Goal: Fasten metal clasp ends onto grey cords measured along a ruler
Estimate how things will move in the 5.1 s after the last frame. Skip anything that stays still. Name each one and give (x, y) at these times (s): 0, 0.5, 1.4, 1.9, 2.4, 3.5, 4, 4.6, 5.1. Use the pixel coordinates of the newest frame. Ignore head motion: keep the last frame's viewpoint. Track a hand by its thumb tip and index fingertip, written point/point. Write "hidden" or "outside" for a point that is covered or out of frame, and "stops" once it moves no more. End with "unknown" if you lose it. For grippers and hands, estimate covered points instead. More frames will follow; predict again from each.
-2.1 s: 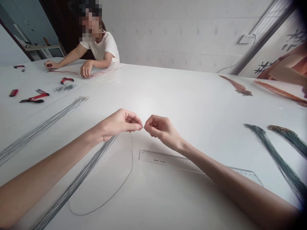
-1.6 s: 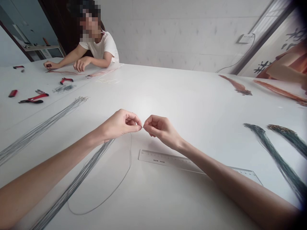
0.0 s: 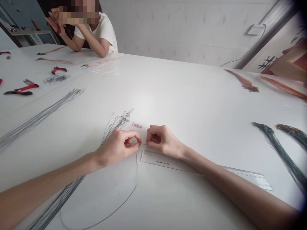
left hand: (136, 144)/(137, 148) (137, 149)/(138, 154) (139, 147)/(139, 149) (139, 147)/(140, 149) (137, 148)/(139, 150) (139, 155)/(138, 161) (140, 158)/(140, 163) (142, 161)/(141, 164) (142, 161)/(139, 166)
right hand: (151, 144)/(153, 146) (152, 148)/(156, 150) (150, 146)/(154, 147) (149, 145)/(153, 147) (151, 148)/(155, 147) (153, 151)/(156, 151) stops

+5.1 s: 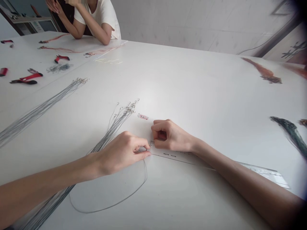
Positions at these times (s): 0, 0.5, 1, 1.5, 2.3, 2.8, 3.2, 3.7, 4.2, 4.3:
left hand: (147, 152)/(145, 157) (148, 153)/(144, 158) (148, 152)/(143, 158) (147, 152)/(144, 158) (146, 151)/(144, 158) (146, 151)/(145, 158) (146, 152)/(141, 155) (146, 151)/(142, 160) (145, 151)/(137, 159) (146, 151)/(135, 158)

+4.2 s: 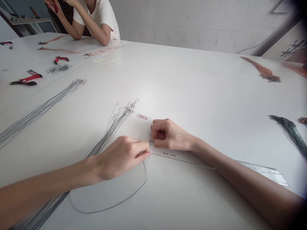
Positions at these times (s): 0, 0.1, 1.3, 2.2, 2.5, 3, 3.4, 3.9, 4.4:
left hand: (145, 151)/(137, 159) (145, 151)/(135, 158) (146, 152)/(138, 161) (145, 151)/(138, 160) (145, 149)/(140, 158) (144, 141)/(143, 147) (146, 146)/(146, 152) (146, 147)/(146, 154) (147, 149)/(145, 157)
right hand: (158, 142)/(161, 143) (158, 142)/(161, 143) (158, 142)/(161, 143) (157, 142)/(161, 143) (157, 140)/(162, 139) (159, 134)/(166, 134) (158, 136)/(163, 137) (157, 137)/(158, 139) (158, 138)/(160, 139)

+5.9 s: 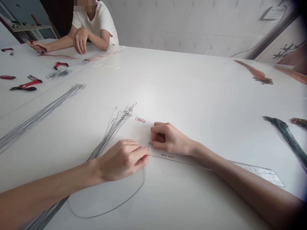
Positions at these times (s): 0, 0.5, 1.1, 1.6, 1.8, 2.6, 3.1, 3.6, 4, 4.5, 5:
single grey cord with metal clasp: (94, 216) (94, 216) (94, 216) (94, 216) (94, 216) (95, 212) (99, 209) (97, 209) (96, 209) (96, 209) (99, 206)
left hand: (145, 153)/(142, 161) (144, 153)/(142, 162) (145, 154)/(142, 162) (144, 154)/(142, 162) (145, 153)/(142, 161) (153, 138)/(155, 133) (154, 134)/(157, 133) (152, 133)/(155, 134) (154, 133)/(155, 136) (151, 133)/(151, 137) (151, 133)/(154, 137)
right hand: (157, 143)/(162, 143) (157, 143)/(162, 143) (157, 143)/(161, 143) (157, 143)/(162, 143) (157, 144)/(161, 143) (159, 137)/(164, 137) (159, 132)/(165, 134) (157, 130)/(164, 133) (157, 131)/(161, 134) (158, 131)/(164, 134) (161, 131)/(167, 135)

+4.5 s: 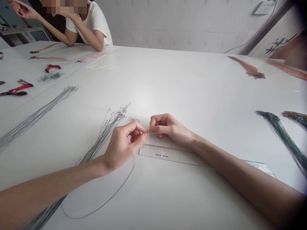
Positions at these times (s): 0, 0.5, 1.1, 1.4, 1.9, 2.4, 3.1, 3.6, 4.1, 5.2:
single grey cord with metal clasp: (86, 216) (88, 213) (90, 209) (91, 207) (93, 202) (96, 200) (98, 198) stops
left hand: (144, 134)/(144, 138) (144, 134)/(146, 138) (145, 135)/(148, 138) (143, 136)/(148, 140) (145, 142)/(150, 146) (147, 142)/(153, 149) (147, 145)/(152, 154) stops
right hand: (150, 131)/(157, 134) (153, 132)/(159, 135) (153, 133)/(160, 136) (154, 135)/(159, 138) (156, 140)/(162, 142) (156, 144)/(163, 146) (156, 147)/(162, 148) (157, 148)/(161, 150) stops

